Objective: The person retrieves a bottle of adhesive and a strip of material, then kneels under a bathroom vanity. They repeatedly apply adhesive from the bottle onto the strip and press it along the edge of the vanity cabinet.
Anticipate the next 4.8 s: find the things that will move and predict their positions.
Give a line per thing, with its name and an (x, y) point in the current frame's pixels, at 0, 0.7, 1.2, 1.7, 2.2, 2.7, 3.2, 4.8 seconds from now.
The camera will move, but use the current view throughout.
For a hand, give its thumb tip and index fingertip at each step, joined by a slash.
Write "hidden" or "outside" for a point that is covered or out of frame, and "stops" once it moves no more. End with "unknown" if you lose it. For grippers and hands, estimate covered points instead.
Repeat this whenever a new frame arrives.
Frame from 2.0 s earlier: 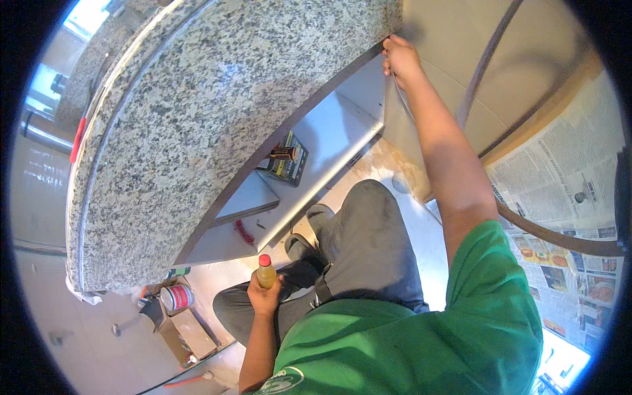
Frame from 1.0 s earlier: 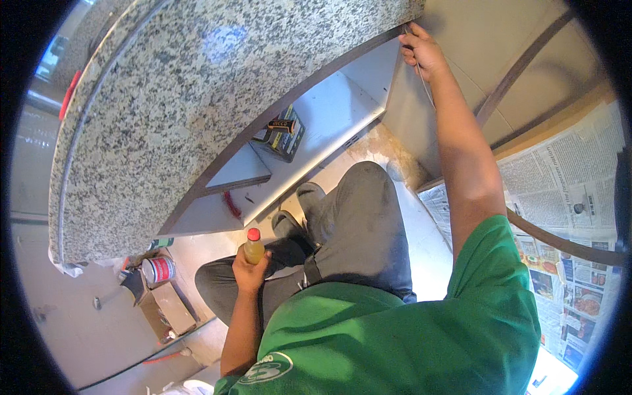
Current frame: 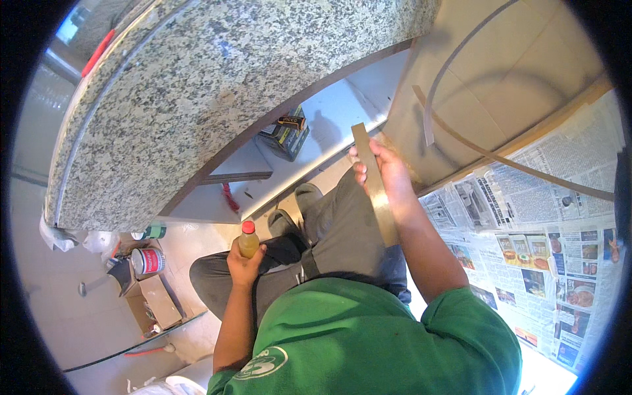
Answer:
red-capped bottle of yellow adhesive: (249, 243) (234, 216) (220, 204) (217, 203) (214, 204) (209, 204) (211, 205) (218, 250)
short brown edge-banding strip: (374, 185) (339, 234) (323, 261) (317, 264) (320, 259) (316, 255) (319, 253) (405, 136)
left hand: (263, 246)/(249, 241) (236, 233)/(220, 199) (191, 210)/(204, 178) (189, 194)/(195, 178) (180, 204)/(199, 173) (178, 199)/(187, 179) (178, 198)/(185, 182) (236, 256)/(223, 247)
right hand: (374, 140)/(360, 139) (327, 198)/(311, 206) (312, 230)/(305, 259) (304, 233)/(302, 265) (306, 230)/(302, 260) (307, 231)/(281, 240) (307, 229)/(280, 229) (404, 92)/(394, 87)

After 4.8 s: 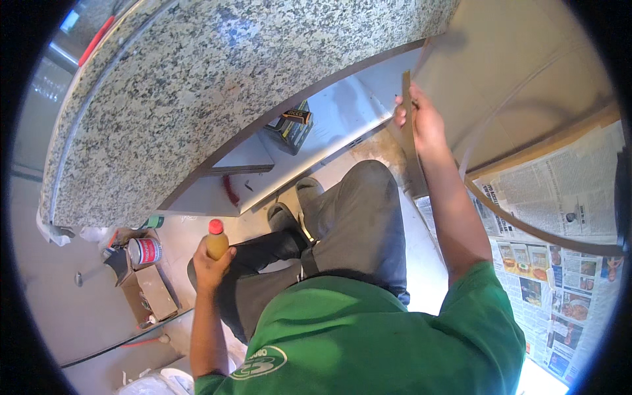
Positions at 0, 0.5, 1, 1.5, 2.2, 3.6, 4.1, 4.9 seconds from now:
short brown edge-banding strip: (411, 133) (426, 93) (429, 89) (423, 89) (421, 93) (417, 93) (410, 97) (409, 93)
right hand: (412, 89)/(401, 83) (424, 59)/(424, 55) (425, 56)/(425, 52) (416, 58)/(419, 54) (417, 60)/(422, 56) (415, 59)/(419, 56) (413, 64)/(415, 61) (412, 57)/(412, 56)

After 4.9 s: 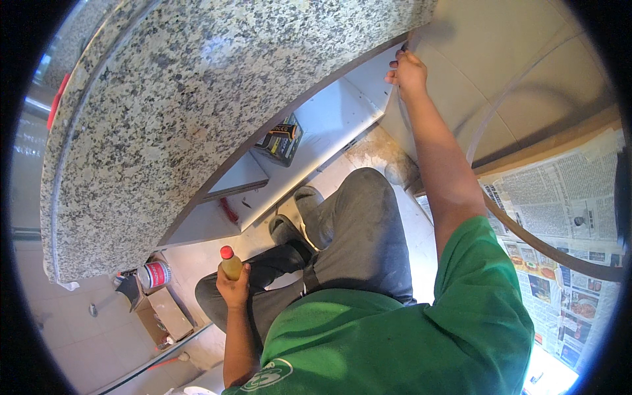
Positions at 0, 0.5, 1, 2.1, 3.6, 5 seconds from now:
red-capped bottle of yellow adhesive: (232, 266) (231, 267) (232, 267) (258, 255) (235, 239) (232, 247)
short brown edge-banding strip: (400, 93) (398, 93) (404, 89) (357, 235) (334, 276) (328, 278)
left hand: (246, 264)/(234, 264) (245, 265)/(233, 264) (245, 265)/(234, 266) (274, 269)/(254, 248) (213, 250)/(212, 223) (210, 253)/(210, 233)
right hand: (398, 54)/(399, 52) (395, 54)/(395, 53) (404, 57)/(405, 52) (350, 201)/(325, 192) (316, 253)/(299, 251) (311, 259)/(292, 253)

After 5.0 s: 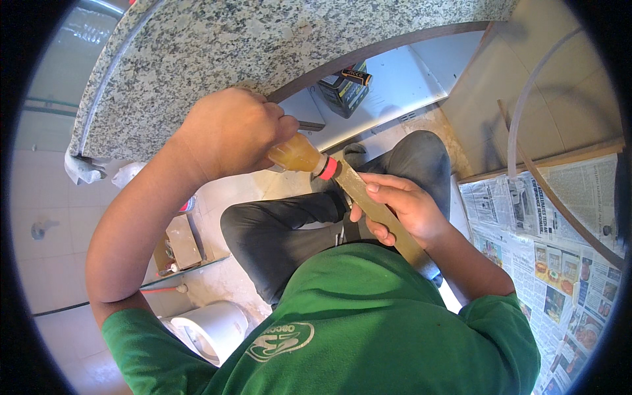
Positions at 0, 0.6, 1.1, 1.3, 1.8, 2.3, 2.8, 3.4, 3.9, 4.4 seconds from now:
red-capped bottle of yellow adhesive: (294, 152) (296, 152) (298, 150) (300, 146) (263, 204) (236, 218) (241, 215) stops
short brown edge-banding strip: (380, 212) (379, 215) (379, 220) (382, 218) (469, 130) (486, 86) (489, 85) (479, 88) stops
left hand: (268, 154)/(276, 131) (270, 157)/(280, 134) (271, 152)/(288, 128) (274, 154)/(289, 127) (278, 208)/(265, 197) (251, 213)/(239, 210) (255, 212)/(242, 208) stops
right hand: (372, 185)/(349, 180) (368, 188)/(346, 183) (367, 195)/(344, 191) (380, 195)/(353, 190) (477, 97)/(463, 81) (487, 55)/(486, 50) (486, 52)/(486, 49) (476, 54)/(478, 50) stops

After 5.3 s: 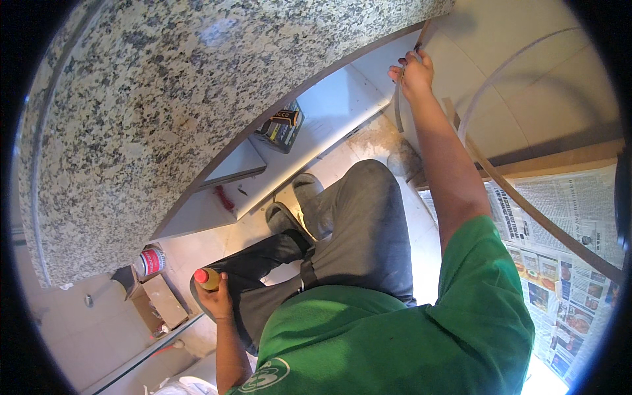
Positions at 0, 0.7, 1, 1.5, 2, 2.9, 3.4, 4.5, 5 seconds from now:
red-capped bottle of yellow adhesive: (209, 279) (209, 279) (210, 279) (211, 278) (211, 278) (212, 279) (211, 278) (213, 278) (219, 266)
short brown edge-banding strip: (399, 85) (402, 102) (413, 100) (416, 96) (413, 90) (411, 94) (409, 85) (399, 88) (372, 220)
left hand: (222, 274)/(208, 272) (223, 274)/(207, 272) (222, 274)/(208, 272) (223, 274)/(208, 272) (224, 274)/(208, 271) (224, 273)/(209, 272) (225, 273)/(209, 270) (226, 272)/(209, 269) (240, 262)/(220, 252)
right hand: (406, 54)/(415, 51) (408, 70)/(411, 63) (415, 61)/(417, 55) (417, 62)/(417, 57) (412, 56)/(415, 51) (412, 60)/(415, 54) (412, 51)/(413, 46) (402, 52)/(405, 49) (368, 176)/(347, 173)

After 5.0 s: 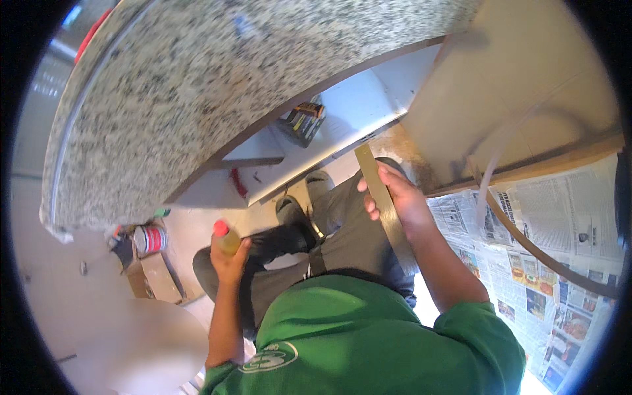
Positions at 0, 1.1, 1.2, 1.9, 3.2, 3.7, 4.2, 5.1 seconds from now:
red-capped bottle of yellow adhesive: (228, 241) (240, 200) (240, 199) (237, 201) (240, 203) (242, 202) (249, 204) (204, 263)
short brown edge-banding strip: (384, 207) (338, 269) (338, 268) (339, 267) (339, 266) (340, 264) (339, 266) (423, 151)
left hand: (249, 240)/(230, 228) (211, 197)/(223, 173) (212, 196)/(223, 173) (218, 200)/(215, 176) (217, 201)/(220, 179) (213, 199)/(223, 180) (225, 193)/(229, 178) (214, 259)/(207, 255)
right hand: (385, 166)/(365, 163) (330, 243)/(300, 237) (330, 243)/(301, 236) (331, 238)/(299, 234) (331, 238)/(300, 229) (332, 236)/(303, 229) (326, 246)/(304, 234) (427, 112)/(414, 104)

